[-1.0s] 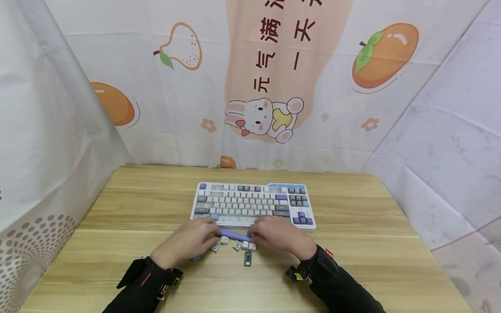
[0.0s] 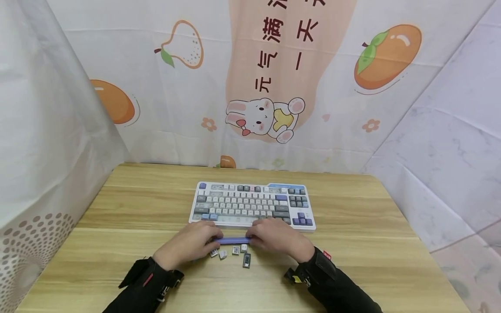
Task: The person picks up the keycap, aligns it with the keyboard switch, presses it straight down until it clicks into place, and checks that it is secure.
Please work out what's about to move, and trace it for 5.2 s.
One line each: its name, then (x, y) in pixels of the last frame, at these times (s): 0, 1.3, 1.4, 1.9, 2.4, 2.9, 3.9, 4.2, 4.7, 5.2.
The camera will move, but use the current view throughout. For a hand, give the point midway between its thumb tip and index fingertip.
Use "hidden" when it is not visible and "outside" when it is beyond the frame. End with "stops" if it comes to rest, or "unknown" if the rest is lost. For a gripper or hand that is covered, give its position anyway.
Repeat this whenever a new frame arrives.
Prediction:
purple spacebar keycap: (233, 241) (235, 237) (236, 235) (239, 217) stops
left hand: (224, 244) (229, 242) (228, 239) (231, 218) (232, 220) stops
right hand: (252, 244) (253, 241) (252, 239) (257, 221) (256, 220) (255, 221) stops

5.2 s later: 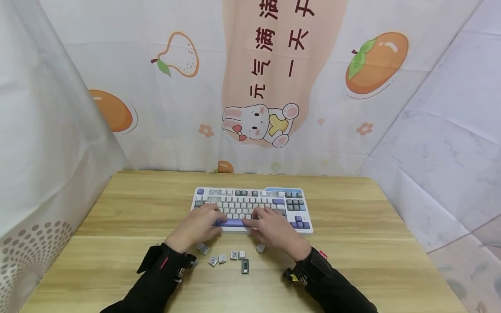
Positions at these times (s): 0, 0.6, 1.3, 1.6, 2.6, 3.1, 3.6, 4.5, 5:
small white keycap: (242, 255) (241, 255) (241, 253) (243, 250) (243, 255) (245, 253) (244, 249) (246, 240) (279, 198)
left hand: (228, 227) (211, 209) stops
right hand: (250, 227) (240, 252) (239, 256) (246, 245) (245, 260) (246, 259) (246, 252) (249, 242) (278, 200)

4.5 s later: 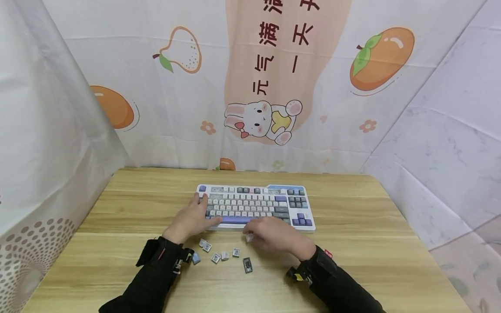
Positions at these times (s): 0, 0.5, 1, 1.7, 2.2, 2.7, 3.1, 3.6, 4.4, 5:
small white keycap: (249, 237) (282, 195) (279, 185) (274, 188) stops
right hand: (252, 240) (281, 198) (279, 186) (275, 190) (275, 191) (276, 194) (276, 193) (276, 193) (278, 191) (262, 214)

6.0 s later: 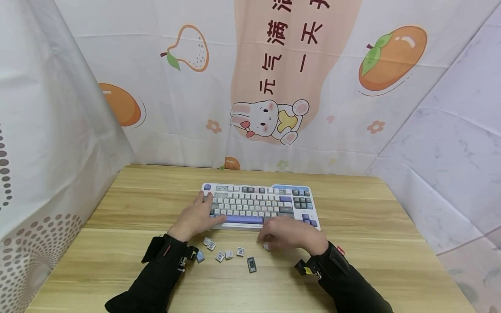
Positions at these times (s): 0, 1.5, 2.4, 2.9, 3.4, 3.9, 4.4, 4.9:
small white keycap: (267, 246) (264, 246) (265, 243) (268, 219) (288, 190) (286, 190) stops
right hand: (267, 247) (265, 248) (266, 247) (270, 224) (290, 194) (288, 191) stops

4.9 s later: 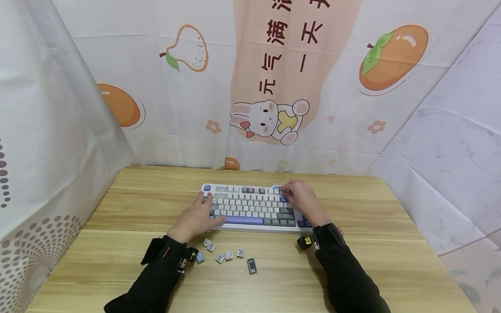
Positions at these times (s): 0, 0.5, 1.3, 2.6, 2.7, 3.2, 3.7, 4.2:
right hand: (286, 192) (286, 192) (286, 192) (286, 194) (286, 194) (286, 194) (277, 196) (261, 218)

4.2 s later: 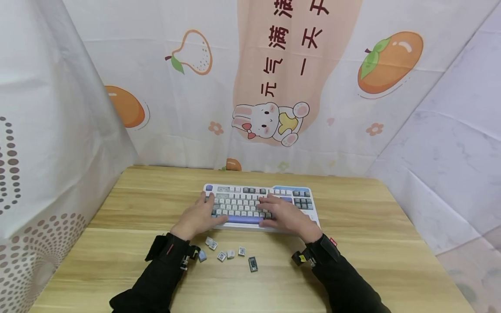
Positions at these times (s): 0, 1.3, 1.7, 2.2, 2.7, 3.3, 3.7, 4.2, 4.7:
small white keycap: (230, 254) (230, 254) (230, 254) (230, 254) (231, 253) (233, 252) (232, 250) (233, 247) (227, 225)
left hand: (224, 206) (223, 206) (223, 206) (244, 229) (238, 258) (232, 257) (232, 255) (234, 251) (232, 230)

